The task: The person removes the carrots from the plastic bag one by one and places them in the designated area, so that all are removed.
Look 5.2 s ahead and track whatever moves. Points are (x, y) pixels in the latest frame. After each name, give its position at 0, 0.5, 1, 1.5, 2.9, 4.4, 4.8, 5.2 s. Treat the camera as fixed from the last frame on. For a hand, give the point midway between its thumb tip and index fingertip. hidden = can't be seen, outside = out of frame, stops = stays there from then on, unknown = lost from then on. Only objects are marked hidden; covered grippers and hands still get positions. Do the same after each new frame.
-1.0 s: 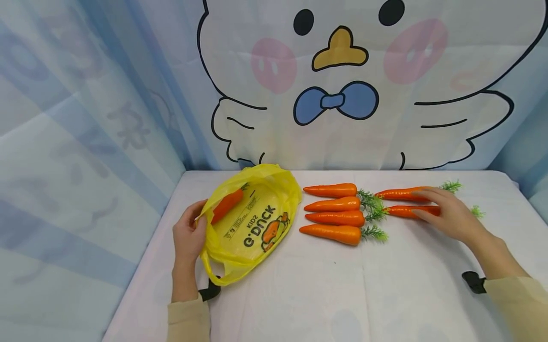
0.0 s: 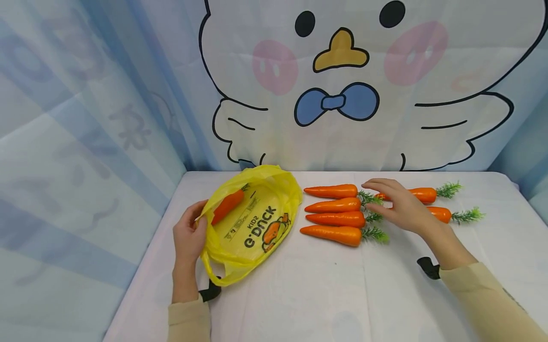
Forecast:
orange carrot with green leaves: (229, 204) (229, 204) (229, 204) (229, 204) (229, 204) (229, 204) (228, 210) (235, 215)
right hand: (364, 198) (341, 197) (314, 203) (293, 206) (252, 208) (230, 209) (232, 208) (238, 209)

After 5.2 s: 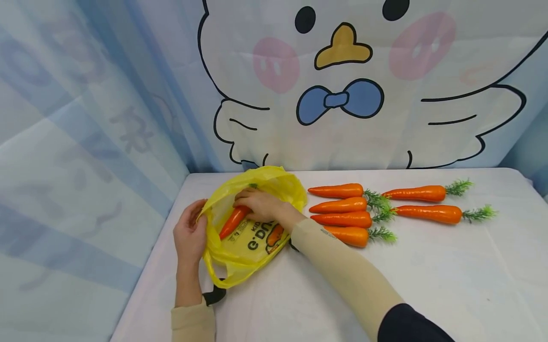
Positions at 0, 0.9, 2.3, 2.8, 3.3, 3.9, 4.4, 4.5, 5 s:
orange carrot with green leaves: (237, 218) (242, 223) (253, 220) (264, 218) (291, 213) (330, 207) (359, 206) (365, 207) (394, 212)
right hand: (241, 210) (246, 216) (258, 214) (271, 212) (297, 210) (335, 205) (368, 206) (373, 207) (398, 213)

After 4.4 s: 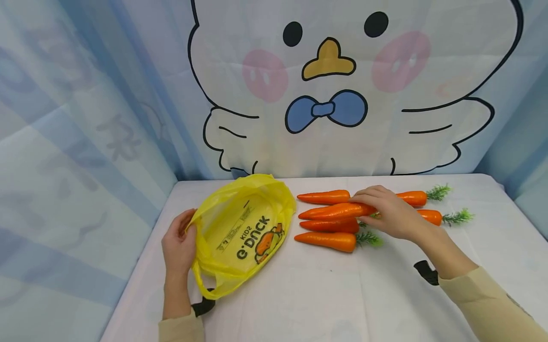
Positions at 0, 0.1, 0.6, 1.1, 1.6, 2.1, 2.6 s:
orange carrot with green leaves: (346, 210) (351, 211) (379, 215) (401, 219) (414, 227) (416, 232) (415, 236)
right hand: (355, 210) (359, 211) (383, 217) (404, 222) (419, 229) (420, 233) (420, 236)

